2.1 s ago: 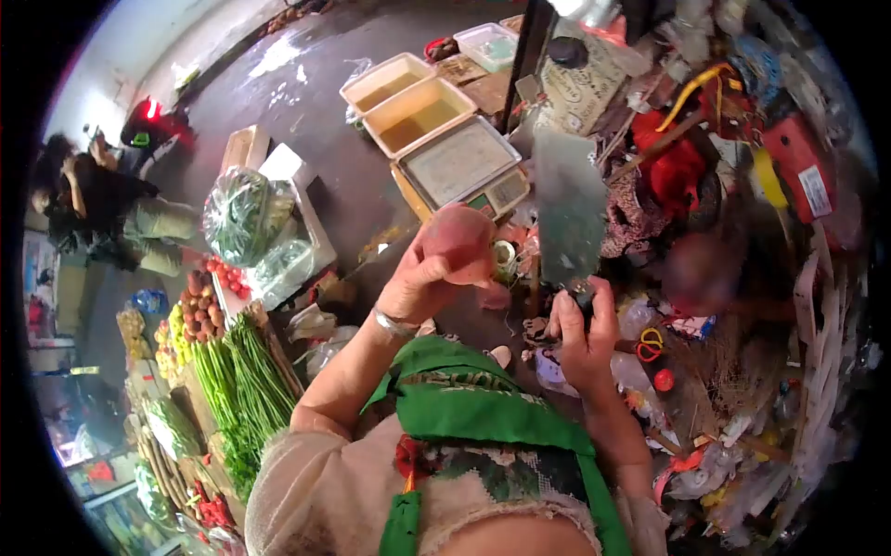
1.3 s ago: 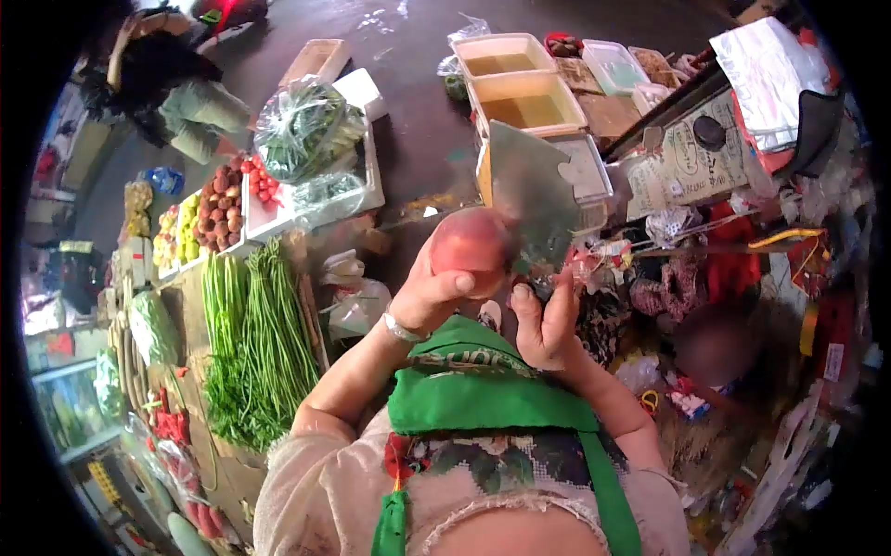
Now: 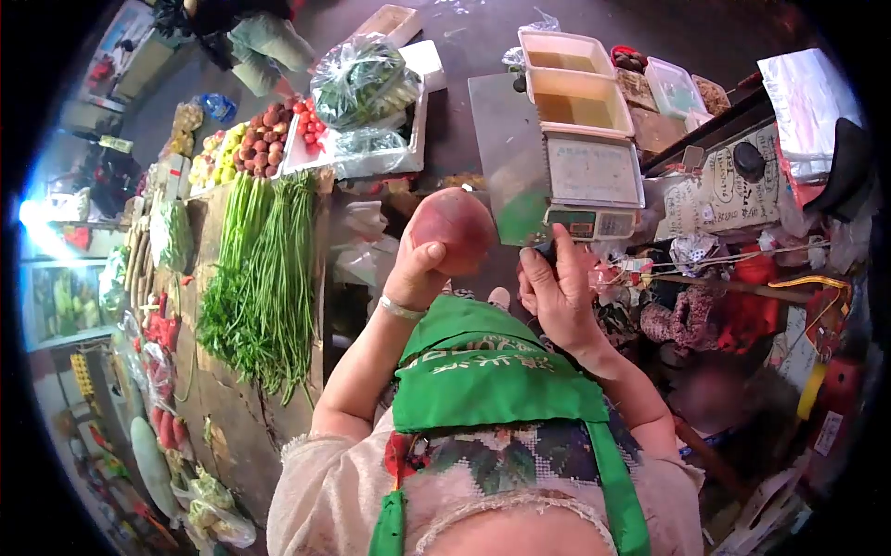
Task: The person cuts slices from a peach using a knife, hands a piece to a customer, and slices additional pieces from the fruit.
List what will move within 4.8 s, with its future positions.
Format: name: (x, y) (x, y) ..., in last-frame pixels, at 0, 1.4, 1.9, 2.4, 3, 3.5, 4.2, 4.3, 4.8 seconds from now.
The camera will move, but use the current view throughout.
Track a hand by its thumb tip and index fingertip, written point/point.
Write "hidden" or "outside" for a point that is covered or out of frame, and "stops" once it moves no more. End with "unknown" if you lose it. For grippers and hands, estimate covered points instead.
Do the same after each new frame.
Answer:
peach: (454, 231) (481, 243) (487, 233) (500, 251) (505, 261) (504, 268) (510, 280) (510, 280) (513, 272)
broad serrated knife with black handle: (514, 174) (496, 185) (543, 158) (536, 176) (549, 191) (536, 194) (549, 211) (550, 212) (559, 214)
left hand: (439, 247)/(460, 194) (476, 266)/(484, 196) (507, 267)/(490, 199) (510, 276)/(503, 212) (512, 286)/(514, 225) (507, 288)/(515, 235) (514, 303)/(524, 248) (515, 304)/(525, 249) (518, 306)/(523, 241)
right hand: (523, 255)/(521, 244) (525, 267)/(532, 253) (513, 254)/(527, 235) (523, 247)/(530, 240) (527, 261)/(535, 249) (524, 273)/(529, 257) (534, 291)/(535, 269) (535, 291)/(536, 271) (532, 285)/(539, 278)

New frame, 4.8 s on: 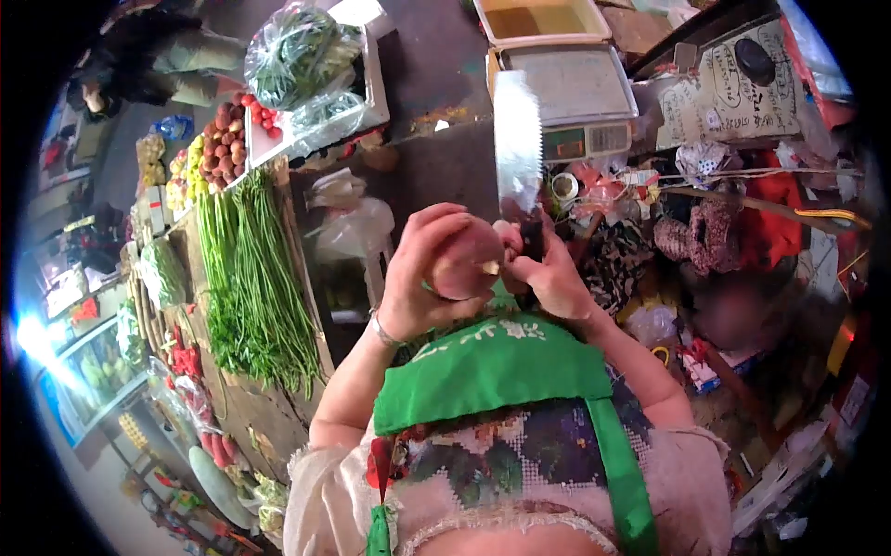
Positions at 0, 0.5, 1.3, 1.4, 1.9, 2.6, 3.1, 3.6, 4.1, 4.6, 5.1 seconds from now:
peach: (465, 257) (465, 247) (412, 236) (406, 236) hidden hidden hidden (329, 213) (312, 192) (269, 162) (213, 100)
broad serrated knife with black handle: (519, 160) (502, 152) (545, 131) (562, 99) (429, 33) (284, 115) (287, 85) (522, 41) (525, 118) (413, 64) (244, 40)
peach slice: hidden hidden (521, 232) (533, 221) (550, 476) hidden hidden (482, 217) hidden hidden hidden
left hand: (484, 292)/(467, 218) (480, 268)/(466, 205) (440, 272)/(400, 189) (428, 269)/(394, 194) (435, 292)/(408, 218) (446, 299)/(416, 214) (412, 278)/(381, 193) (320, 260)/(318, 169) (287, 242)/(309, 145) (238, 202)/(278, 131) (193, 117)/(223, 83)
right hand: (501, 257)/(508, 246) (496, 253)/(511, 237) (550, 232)/(527, 224) (583, 228)/(544, 211) (655, 460)/(444, 405) (642, 501)/outside (760, 357)/(705, 525) (512, 272)/(474, 181) (530, 215)/(529, 206) (437, 133)/(443, 128) (256, 64)/(264, 71)

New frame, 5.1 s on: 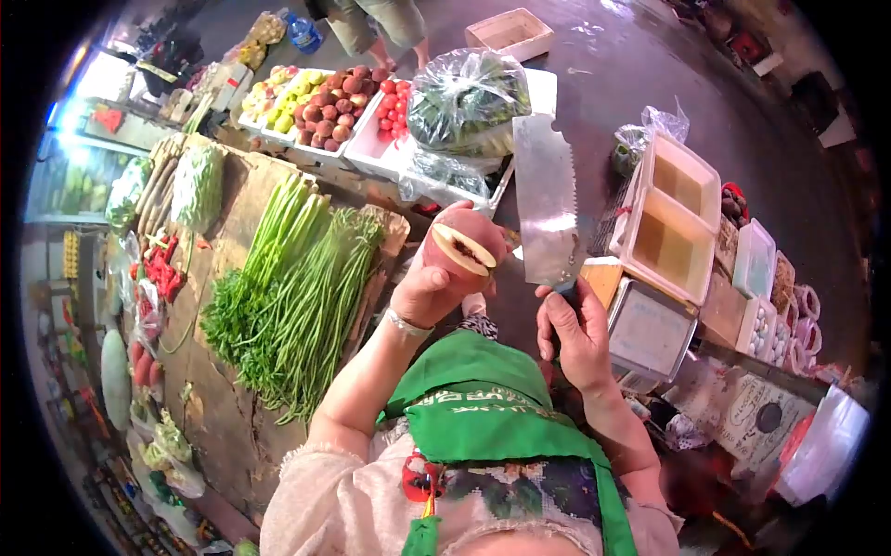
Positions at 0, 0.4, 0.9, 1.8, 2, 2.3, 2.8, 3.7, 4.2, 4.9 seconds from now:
peach: (464, 246) (489, 173) (541, 130) (491, 96) (485, 93) (484, 86) (471, 77) (466, 59) (433, 48) (376, 70)
broad serrated knife with black handle: (548, 215) (548, 133) (603, 103) (533, 64) (524, 61) (530, 63) (506, 62) (486, 67) (460, 11) outside
left hand: (445, 276)/(469, 201) (474, 199)/(483, 139) (549, 152)/(533, 112) (444, 102)/(494, 78) (445, 90)/(488, 76) (452, 80)/(483, 75) (449, 67)/(480, 64) (451, 50)/(473, 46) (423, 52)/(436, 44) (352, 72)/(371, 63)
right hand: (550, 296)/(541, 291) (568, 198)/(555, 205) (625, 167)/(622, 164) (564, 108)/(551, 117) (557, 103)/(546, 116) (544, 105)/(537, 114) (534, 102)/(523, 105) (512, 87)/(519, 82) (448, 41)/(463, 21) (430, 24)/(437, 21)

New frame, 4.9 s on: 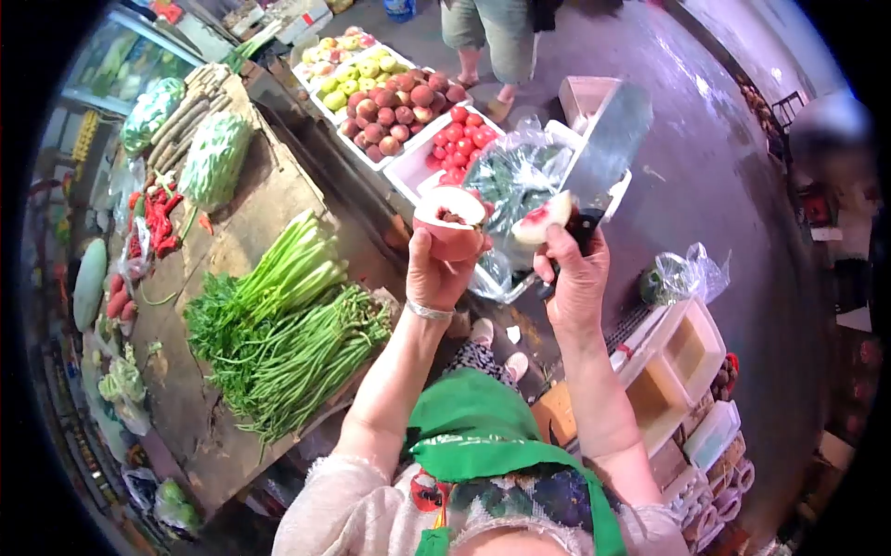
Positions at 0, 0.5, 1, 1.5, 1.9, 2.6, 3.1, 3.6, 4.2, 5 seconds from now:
peach: (450, 222) (416, 148) (448, 213) (449, 251) (434, 253) (391, 245) (393, 250) (401, 248) (468, 253) (507, 312)
broad serrated knife with black handle: (606, 160) (591, 160) (581, 166) (566, 139) (579, 115) (481, 284) (471, 285) (523, 273) (455, 309) (476, 347)
peach slice: (543, 220) (550, 164) (554, 156) (541, 133) (560, 25) hidden hidden hidden hidden hidden
left hand: (415, 230)/(447, 188) (416, 149)/(391, 125) (445, 228)/(436, 179) (438, 287)/(441, 202) (394, 285)/(433, 198) (381, 268)/(382, 209) (380, 273)/(383, 216) (385, 273)/(413, 212) (460, 266)/(456, 200) (519, 341)/(510, 258)
right hand: (552, 223)/(562, 212) (567, 175)/(562, 171) (569, 166)/(564, 156) (559, 142)/(555, 133) (583, 133)/(566, 127) (517, 316)/(521, 299) (511, 317)/(516, 298) (541, 319)/(546, 299) (547, 348)/(549, 335) (559, 379)/(566, 364)

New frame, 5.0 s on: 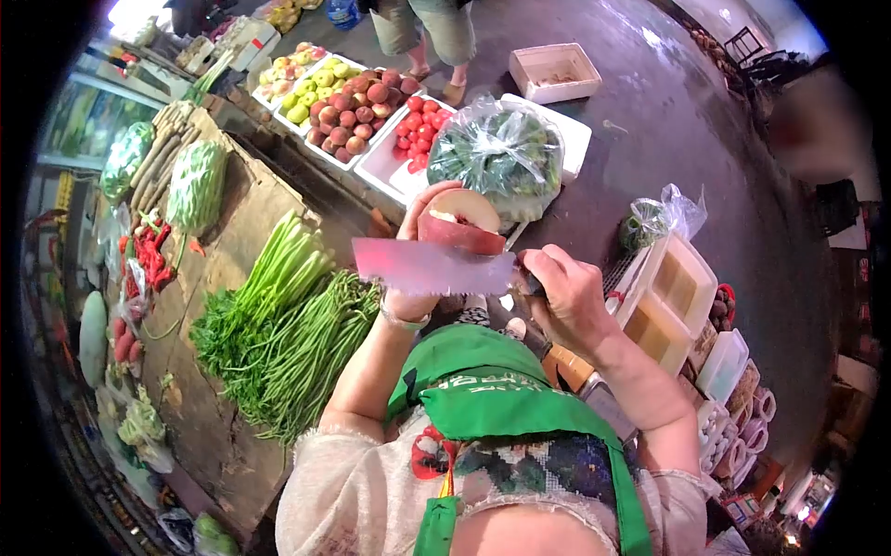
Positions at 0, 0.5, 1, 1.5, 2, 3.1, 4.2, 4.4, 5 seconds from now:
peach: (461, 225) (505, 252) (554, 276) (605, 340) (606, 357) (588, 401) (571, 408) stops
broad serrated knife with black handle: (445, 268) (478, 274) (545, 311) (659, 265) (639, 290) (797, 501) hidden hidden (837, 438)
peach slice: hidden hidden hidden hidden (620, 358) (744, 555) hidden hidden (773, 477)
left hand: (473, 243)/(457, 185) (528, 298)/(505, 211) (575, 323)/(552, 230) (614, 382)/(616, 296) (617, 390)/(614, 321) (597, 432)/(599, 360) (579, 435)/(576, 363) (580, 435)/(575, 362) (575, 442)/(576, 369)
right hand: (528, 287)/(526, 267) (569, 314)/(563, 291) (603, 353)/(613, 336) (621, 366)/(637, 337) (630, 365)/(641, 350) (758, 542)/(752, 540) outside outside (762, 491)/(787, 452)

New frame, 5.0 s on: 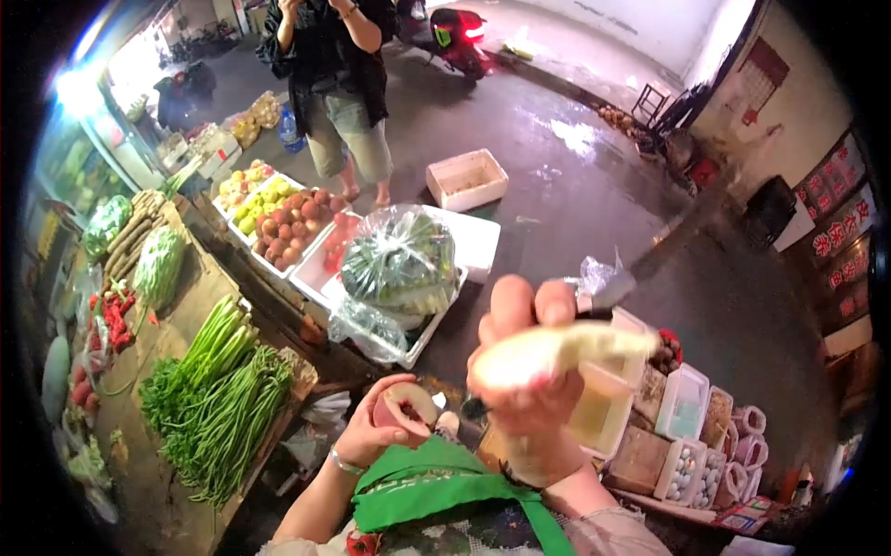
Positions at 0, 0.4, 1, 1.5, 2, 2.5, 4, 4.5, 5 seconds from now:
peach: (405, 413) (411, 415) (406, 417) (392, 418) (390, 411) (402, 402) (379, 393) (384, 384) (425, 369)
broad serrated knife with black handle: (661, 253) (652, 288) (656, 448) (623, 473) (668, 416) (573, 320) (511, 390) (689, 255) (594, 410)
peach slice: (554, 356) (556, 418) hidden hidden hidden (453, 432) hidden hidden hidden
left hand: (406, 439)/(411, 379) (412, 440)/(417, 380) (410, 442)/(413, 384) (395, 441)/(399, 382) (390, 434)/(393, 376) (406, 423)/(406, 370) (378, 402)/(376, 366) (382, 393)/(384, 356) (410, 370)/(424, 347)
right hand: (547, 383)/(550, 312) (571, 417)/(567, 378) (571, 547)/outside (523, 549)/outside (555, 544)/(563, 542) (513, 409)/(478, 421) (492, 395)/(492, 396) (659, 283)/(653, 268) (570, 439)/(567, 434)

